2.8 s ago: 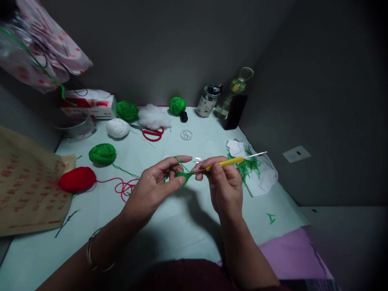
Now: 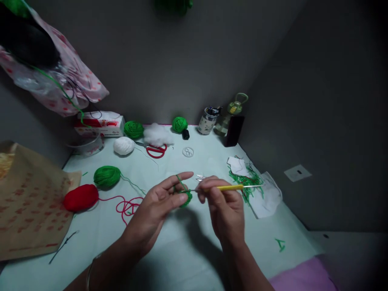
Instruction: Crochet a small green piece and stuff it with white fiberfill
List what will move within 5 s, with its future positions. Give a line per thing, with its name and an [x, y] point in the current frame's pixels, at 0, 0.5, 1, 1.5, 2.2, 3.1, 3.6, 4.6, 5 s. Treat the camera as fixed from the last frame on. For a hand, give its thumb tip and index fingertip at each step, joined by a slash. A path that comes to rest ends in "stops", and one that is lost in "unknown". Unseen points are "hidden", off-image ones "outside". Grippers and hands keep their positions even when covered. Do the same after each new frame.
yellow-handled crochet hook: [228, 188] [227, 182] [207, 232] [225, 197] [222, 196] [213, 230] [218, 210] [230, 204] [230, 190]
left hand: [187, 191]/[190, 174] [187, 193]/[191, 176] [189, 193]/[185, 170] [192, 195]/[189, 171] [194, 198]/[194, 177] [190, 193]/[189, 172] stops
right hand: [211, 187]/[202, 188] [214, 184]/[204, 189] [196, 206]/[186, 199] [203, 194]/[194, 190] [207, 191]/[200, 190] [197, 204]/[188, 197] [196, 199]/[188, 192] [205, 199]/[195, 195] [215, 190]/[204, 191]

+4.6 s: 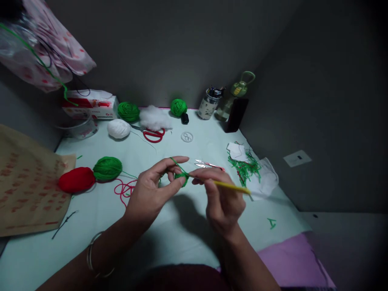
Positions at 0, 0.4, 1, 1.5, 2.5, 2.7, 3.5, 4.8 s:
yellow-handled crochet hook: [230, 186] [231, 172] [223, 175] [230, 168] [215, 196] [228, 170] hidden outside
small green crochet piece: [182, 179] [187, 184] [186, 182] [184, 181] [186, 188] [180, 182] hidden outside
green yarn ball: [107, 168] [107, 168] [107, 168] [107, 168] [107, 168] [107, 168] [107, 168] [100, 205]
right hand: [204, 181]/[194, 177] [214, 172]/[204, 173] [208, 172]/[198, 172] [215, 170]/[203, 171] [193, 183]/[185, 175] [213, 168]/[205, 168] [151, 270]/[141, 258] [117, 200]/[123, 206]

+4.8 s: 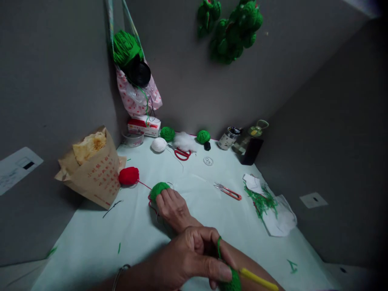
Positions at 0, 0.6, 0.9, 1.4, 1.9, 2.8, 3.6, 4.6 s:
yellow-handled crochet hook: [259, 280] [233, 226] [224, 210] [212, 190] [255, 213] [256, 213] [259, 205] [251, 199]
small green crochet piece: [231, 280] [213, 230] [202, 213] [189, 191] [223, 210] [227, 208] [227, 204] [222, 204]
green yarn ball: [159, 192] [161, 185] [157, 188] [184, 149] stops
left hand: [241, 282]/[229, 265] [214, 223]/[211, 221] [213, 232]/[210, 232] [188, 180]/[187, 184] [226, 200]/[223, 192] [232, 204]/[228, 189] [235, 201]/[228, 183] [227, 203]/[222, 184]
right hand: [156, 197]/[157, 205] [213, 163]/[209, 152] [153, 206]/[148, 188] [195, 175]/[190, 164] [240, 208]/[229, 200] [231, 204]/[235, 203] [240, 199]/[235, 195] [240, 195]/[232, 194]

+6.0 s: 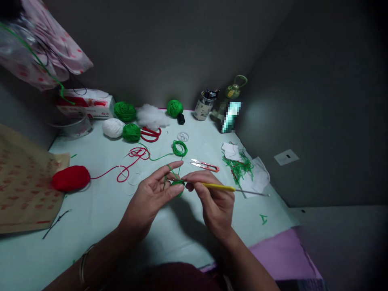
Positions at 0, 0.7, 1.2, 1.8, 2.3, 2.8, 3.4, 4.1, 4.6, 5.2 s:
yellow-handled crochet hook: [217, 187] [212, 175] [215, 174] [215, 174] [228, 180] [233, 184] [223, 186] [196, 223] [216, 199] [219, 174]
small green crochet piece: [178, 188] [185, 189] [186, 194] [185, 188] [181, 190] [181, 191] [180, 191] [180, 190] [179, 188] [182, 190]
left hand: [184, 184]/[182, 163] [187, 193]/[184, 162] [191, 202]/[188, 161] [187, 186]/[184, 161] [184, 185]/[183, 162] [185, 185]/[185, 163] [183, 183]/[185, 164] [184, 184]/[181, 163] stops
right hand: [193, 184]/[185, 178] [203, 175]/[197, 178] [207, 176]/[200, 181] [205, 172]/[197, 176] [210, 179]/[199, 183] [212, 183]/[201, 183] [203, 182]/[195, 183] [186, 198]/[175, 192] [190, 189]/[180, 185] [203, 175]/[194, 178]

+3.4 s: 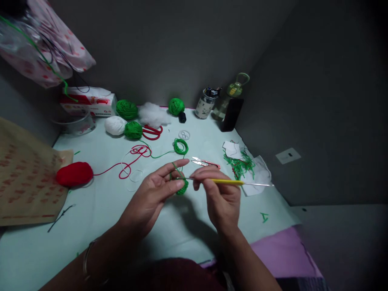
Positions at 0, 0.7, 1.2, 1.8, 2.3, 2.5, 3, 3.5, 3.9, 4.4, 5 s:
yellow-handled crochet hook: [224, 182] [197, 218] [217, 195] [220, 171] [194, 217] [232, 191] [208, 201] [219, 168] [195, 211] [216, 190] [218, 168]
right hand: [204, 179]/[196, 179] [187, 194]/[176, 187] [191, 185]/[182, 180] [204, 172]/[195, 174] [186, 194]/[175, 188] [209, 184]/[197, 181] [192, 184]/[185, 177] [205, 170]/[197, 172] [187, 191]/[177, 186] [191, 182]/[182, 176] [204, 168]/[195, 171]

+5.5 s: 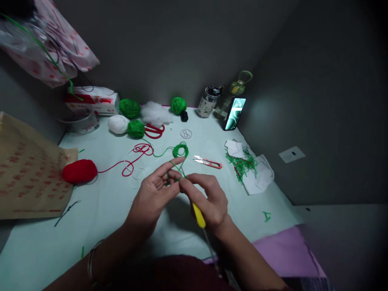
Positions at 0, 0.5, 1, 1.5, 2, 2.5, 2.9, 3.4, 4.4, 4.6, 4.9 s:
yellow-handled crochet hook: [198, 213] [219, 183] [229, 187] [223, 183] [224, 170] [231, 188] [235, 193] [205, 210] [231, 177] [228, 195] [209, 221]
small green crochet piece: [181, 183] [189, 187] [183, 186] [190, 190] [189, 186] [183, 184] [184, 185] [185, 189] [185, 184] stops
left hand: [186, 180]/[183, 159] [187, 181]/[185, 159] [184, 177]/[192, 163] [193, 186]/[196, 166] [191, 182]/[192, 165] [185, 185]/[189, 167] [187, 179]/[189, 164] [189, 178]/[191, 163] [187, 181]/[190, 167] [188, 180]/[191, 168] [194, 184]/[187, 161]
right hand: [188, 191]/[178, 185] [197, 178]/[187, 174] [206, 181]/[198, 178] [202, 181]/[195, 179] [213, 170]/[204, 173] [208, 186]/[197, 184] [211, 186]/[200, 182] [194, 190]/[185, 183] [211, 177]/[201, 179] [206, 190]/[196, 187] [193, 195]/[185, 183]

